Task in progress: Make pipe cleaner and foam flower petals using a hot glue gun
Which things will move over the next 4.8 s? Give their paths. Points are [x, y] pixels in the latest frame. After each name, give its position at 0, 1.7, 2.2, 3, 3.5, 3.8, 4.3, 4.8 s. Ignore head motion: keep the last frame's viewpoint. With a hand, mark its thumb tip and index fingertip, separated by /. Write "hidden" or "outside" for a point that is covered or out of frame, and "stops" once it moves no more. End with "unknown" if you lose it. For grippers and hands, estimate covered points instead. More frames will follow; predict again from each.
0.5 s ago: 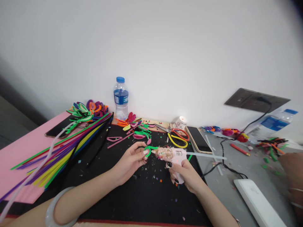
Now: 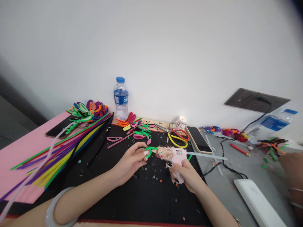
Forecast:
pink hot glue gun: [174, 158] hidden [223, 154] stops
left hand: [147, 152]/[147, 147] [147, 152]/[146, 148] [149, 154]/[148, 151] stops

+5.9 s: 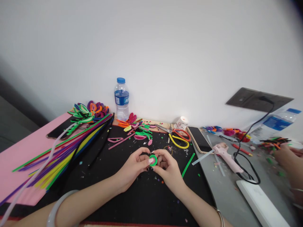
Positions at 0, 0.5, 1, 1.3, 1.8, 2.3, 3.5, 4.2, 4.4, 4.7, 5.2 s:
green and pink pipe cleaner coil: [153, 160] [154, 161] [155, 162] [158, 159] [158, 160] [157, 162] [157, 163] [157, 165] stops
left hand: [153, 159]/[151, 154] [154, 160]/[150, 154] [154, 161]/[152, 155] [151, 156]/[152, 153] [149, 153]/[149, 151] [147, 149]/[146, 152] [152, 158]/[138, 154] [154, 162]/[152, 155] [154, 164]/[153, 156] [154, 162]/[153, 155] [156, 167]/[154, 156]
right hand: [152, 167]/[153, 155] [152, 167]/[151, 159] [154, 168]/[153, 161] [156, 165]/[156, 159] [158, 168]/[156, 160] [158, 169]/[156, 162] [157, 169]/[155, 163] [156, 172]/[154, 164] [155, 173]/[153, 165] stops

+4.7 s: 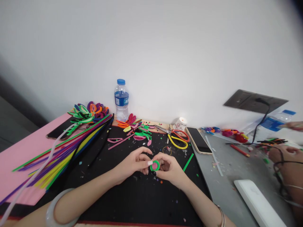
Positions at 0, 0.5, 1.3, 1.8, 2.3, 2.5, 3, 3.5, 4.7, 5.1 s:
left hand: [153, 162]/[152, 155] [155, 167]/[153, 156] [155, 169]/[154, 159] [154, 170]/[155, 161] [154, 168]/[155, 161] [154, 168]/[155, 161] [154, 166]/[155, 160] [154, 163]/[152, 157] [154, 163]/[148, 160] [154, 165]/[148, 162]
right hand: [155, 173]/[153, 164] [154, 175]/[152, 165] [152, 176]/[151, 167] [152, 179]/[151, 169] [152, 179]/[151, 169] [153, 180]/[151, 169] [152, 177]/[149, 168] [154, 171]/[152, 161] stops

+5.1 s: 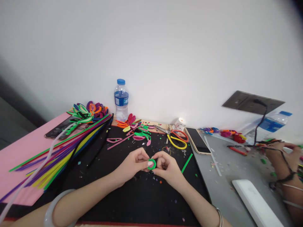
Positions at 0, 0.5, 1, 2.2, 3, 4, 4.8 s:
left hand: [153, 164]/[148, 161] [154, 164]/[148, 161] [153, 161]/[152, 154] [153, 160]/[151, 157] [153, 162]/[151, 160] [152, 162]/[151, 160] [152, 158]/[150, 156]
right hand: [152, 170]/[154, 160] [152, 170]/[153, 161] [155, 166]/[157, 161] [159, 163]/[153, 163] [158, 163]/[154, 164] [158, 164]/[153, 162] [196, 156]/[190, 149]

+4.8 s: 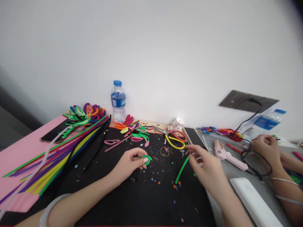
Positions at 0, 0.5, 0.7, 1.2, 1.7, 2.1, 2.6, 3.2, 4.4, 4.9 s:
green and pink pipe cleaner coil: [147, 160] [148, 161] [147, 161] [145, 156] [145, 154] [146, 154] [146, 155] [146, 155] [145, 154] [145, 152]
pink hot glue gun: [226, 155] [210, 150] [205, 148] [195, 145] [171, 158] [171, 159] [171, 160] [171, 159] [171, 160] [190, 151]
left hand: [149, 160]/[148, 157] [149, 162]/[148, 159] [149, 160]/[148, 158] [146, 155]/[146, 152] [145, 154]/[145, 151] [145, 154]/[145, 151] [146, 155]/[145, 152] [146, 155]/[146, 152] [145, 154]/[145, 151] [144, 153]/[144, 150]

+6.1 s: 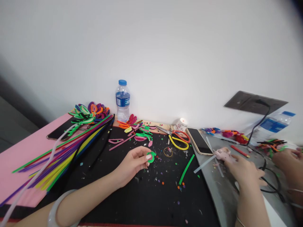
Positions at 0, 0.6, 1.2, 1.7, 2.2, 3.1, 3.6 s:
pink hot glue gun: [225, 156] [229, 161] stops
right hand: [223, 154]/[229, 155] [173, 156]/[166, 149] [164, 166]/[158, 157] [165, 167]/[158, 158] [164, 168]/[158, 159] [160, 168]/[157, 162] [158, 167]/[159, 165]

